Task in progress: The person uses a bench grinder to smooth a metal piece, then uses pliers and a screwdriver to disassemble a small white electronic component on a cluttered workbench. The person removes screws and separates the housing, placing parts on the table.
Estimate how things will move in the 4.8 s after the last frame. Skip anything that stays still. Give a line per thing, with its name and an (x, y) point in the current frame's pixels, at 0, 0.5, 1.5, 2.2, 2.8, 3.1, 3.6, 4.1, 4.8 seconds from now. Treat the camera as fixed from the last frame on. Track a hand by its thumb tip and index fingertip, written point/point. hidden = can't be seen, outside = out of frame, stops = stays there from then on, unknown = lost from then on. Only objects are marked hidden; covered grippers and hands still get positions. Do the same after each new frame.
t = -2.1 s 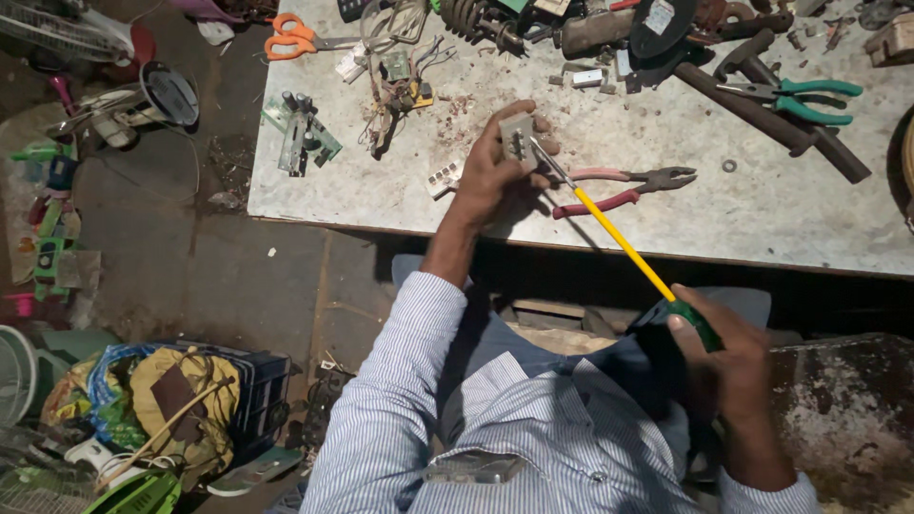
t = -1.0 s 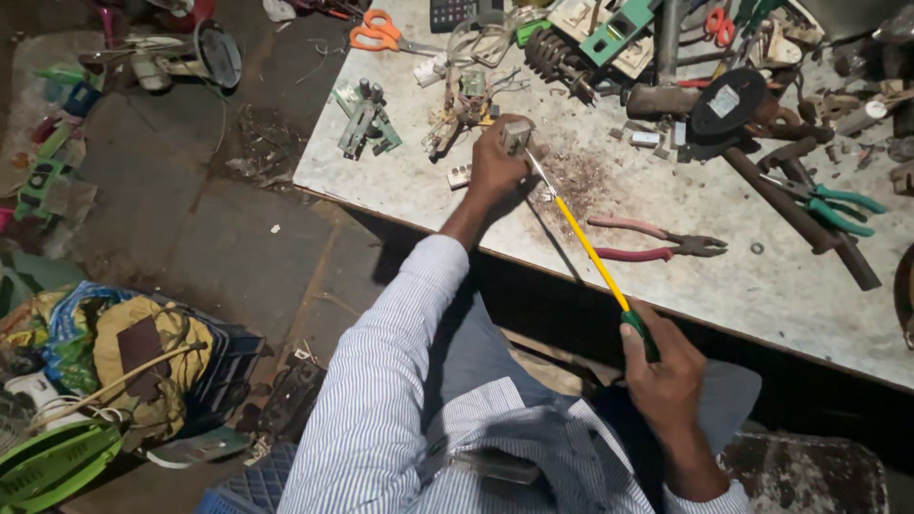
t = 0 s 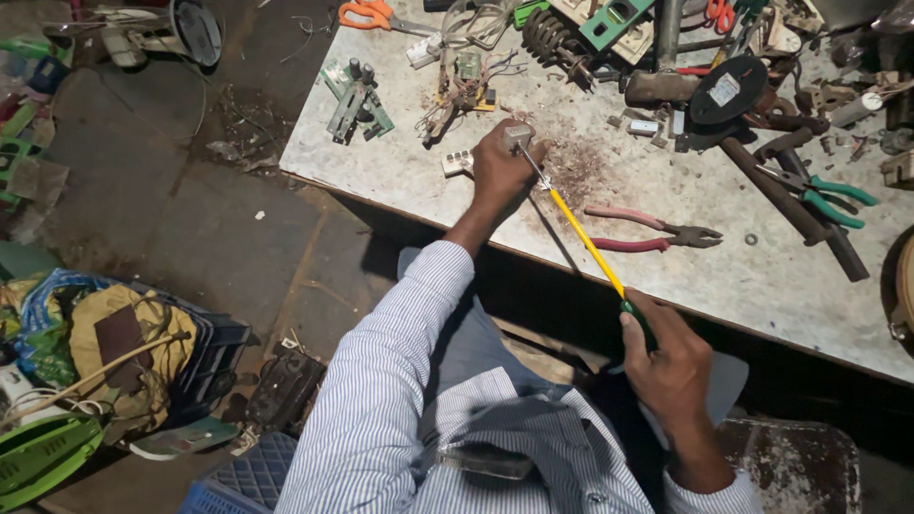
long yellow screwdriver with green handle: (590, 246) (599, 253) (615, 249) (616, 247) (615, 247) (622, 232) (622, 227) (628, 219) (644, 214)
left hand: (549, 143)/(531, 138) (544, 145)/(526, 140) (539, 144)/(523, 143) (539, 150)/(522, 146) (540, 149)/(522, 145) (534, 144)/(514, 142) (533, 143)/(513, 144) (537, 144)/(514, 141) (537, 156)/(523, 137)
right hand: (627, 316)/(633, 291) (650, 308)/(622, 310) (662, 295)/(649, 298) (667, 300)/(665, 299) (671, 290)/(661, 309) (677, 295)/(678, 270) (676, 281)/(687, 256) (688, 271)/(701, 248) (687, 253)/(703, 232)

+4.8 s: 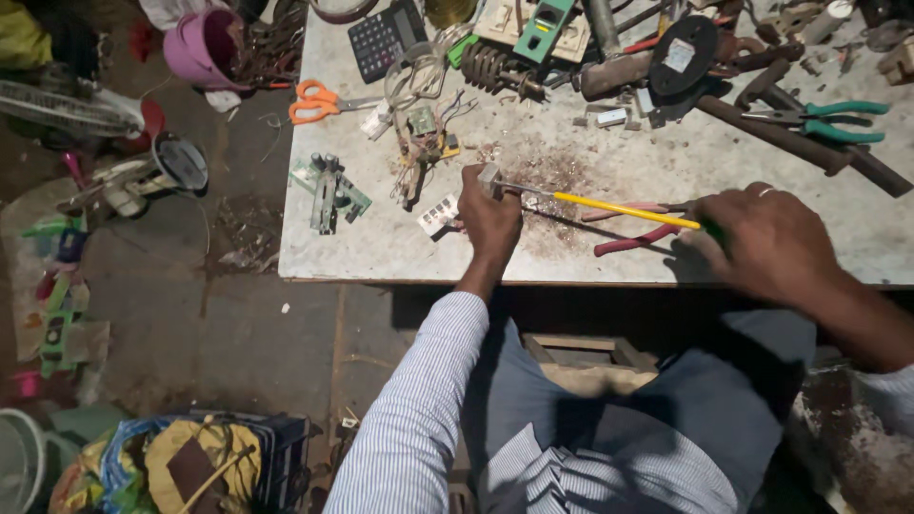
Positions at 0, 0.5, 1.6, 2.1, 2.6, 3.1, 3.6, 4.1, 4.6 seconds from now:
long yellow screwdriver with green handle: (631, 211) (642, 199) (640, 192) (644, 185) (645, 181) (869, 122) (758, 140) (606, 248) (598, 254)
right hand: (688, 239)/(698, 213) (661, 220)/(671, 199) (615, 212)/(631, 199) (608, 200)/(620, 187) (614, 202)/(616, 177) (856, 130)/(834, 129) (738, 220)/(760, 195) (661, 291)/(655, 267) (652, 298)/(646, 273)

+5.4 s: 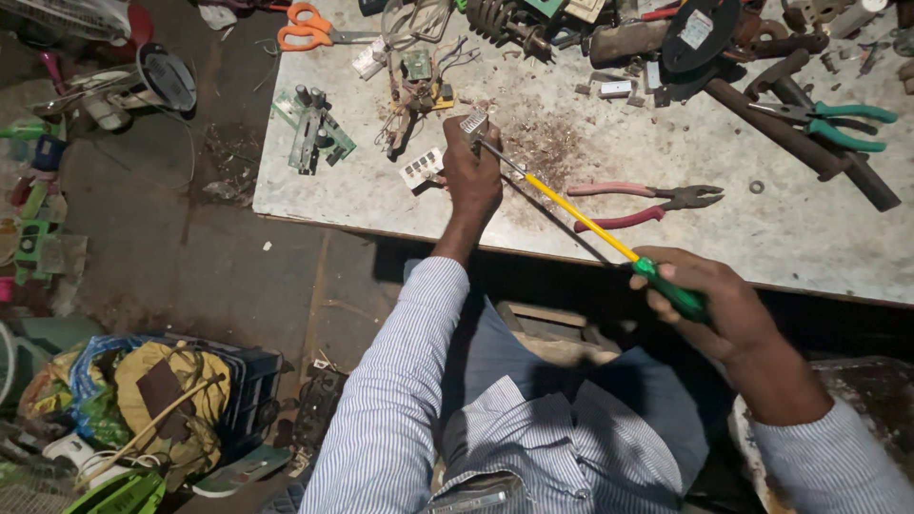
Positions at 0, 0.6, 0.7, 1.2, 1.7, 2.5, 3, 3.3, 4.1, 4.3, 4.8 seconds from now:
right hand: (665, 269)/(637, 254) (644, 274)/(644, 233) (646, 273)/(648, 232) (640, 275)/(647, 253) (642, 271)/(631, 284) (642, 269)/(647, 250) (656, 259)/(638, 270) (645, 270)/(655, 238) (658, 258)/(656, 232) (666, 243)/(641, 259) (651, 262)/(650, 243)

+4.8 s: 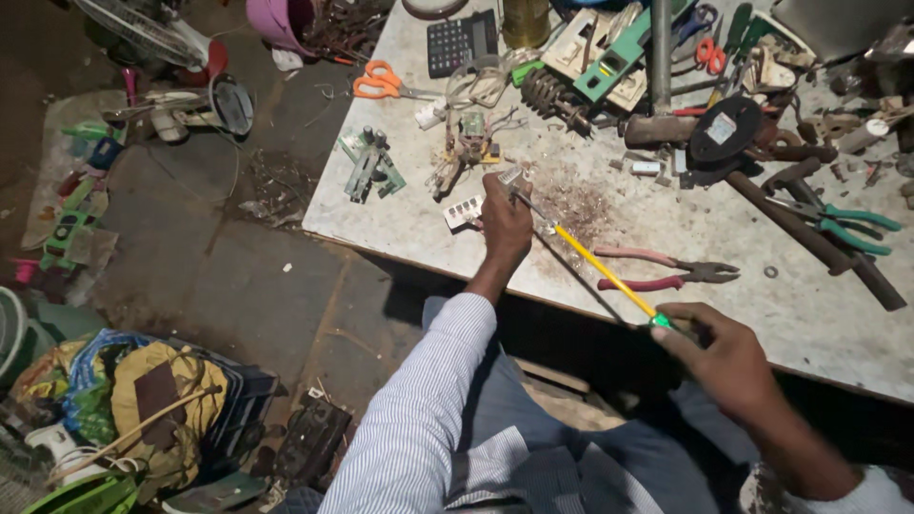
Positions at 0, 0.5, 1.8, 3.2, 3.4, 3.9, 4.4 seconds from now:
long yellow screwdriver with green handle: (608, 276) (616, 270) (648, 246) (649, 240) (652, 241) stops
right hand: (664, 330)/(664, 313) (659, 333)/(676, 313) (673, 274)/(684, 264) (635, 250)/(651, 244) (640, 251)/(652, 245) (633, 246)/(646, 243) (630, 242)/(643, 238)

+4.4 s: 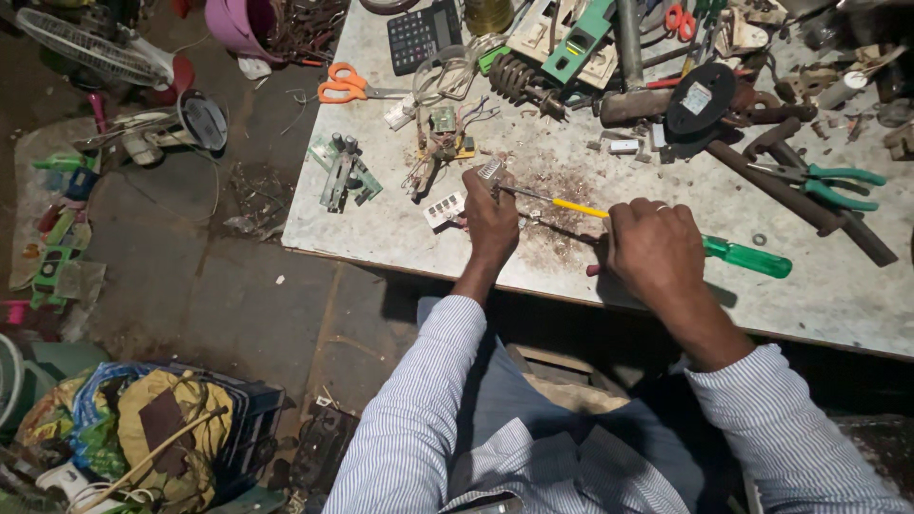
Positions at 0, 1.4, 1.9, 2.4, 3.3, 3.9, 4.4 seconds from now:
long yellow screwdriver with green handle: (637, 223) (728, 227) (822, 167) (842, 212) (580, 271) stops
left hand: (507, 179)/(487, 172) (514, 181)/(491, 169) (503, 185)/(486, 168) (506, 174)/(483, 143) (511, 177)/(492, 171) stops
right hand: (610, 226)/(623, 221) (675, 228)/(679, 209) (817, 178)/(797, 190) (752, 255)/(771, 233) (626, 334)/(620, 300) (625, 333)/(618, 298) (640, 315)/(611, 322)

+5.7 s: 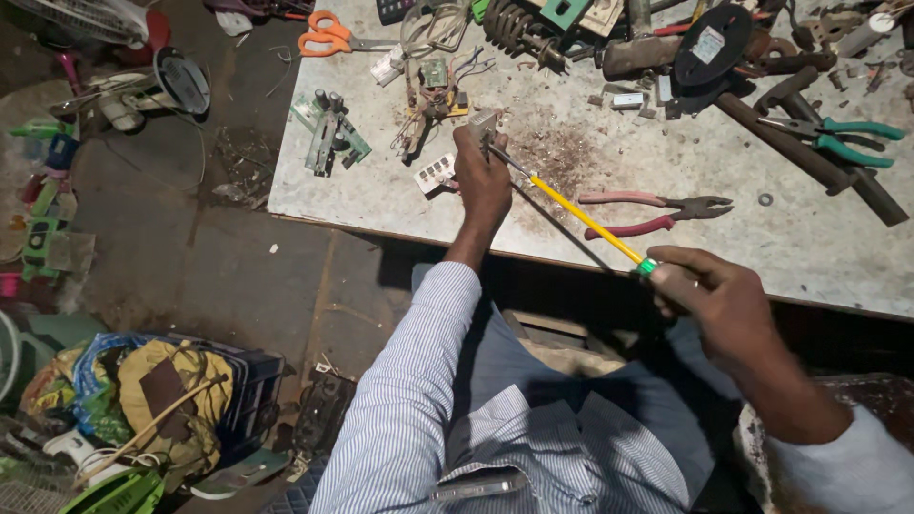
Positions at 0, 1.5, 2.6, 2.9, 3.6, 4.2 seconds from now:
long yellow screwdriver with green handle: (593, 224) (610, 208) (634, 180) (635, 182) (629, 184) (667, 184)
small grey-white electrical component: (483, 130) (485, 124) (490, 124) (491, 123) (479, 125) (508, 123)
left hand: (502, 135)/(482, 130) (501, 139)/(486, 127) (511, 134)/(489, 125) (512, 134)/(486, 126) (495, 141)/(466, 129) (521, 151)/(499, 126)
right hand: (658, 274)/(651, 259) (681, 264)/(671, 228) (688, 217)/(713, 195) (676, 210)/(697, 193) (647, 200)/(660, 194) (676, 199)/(683, 190)

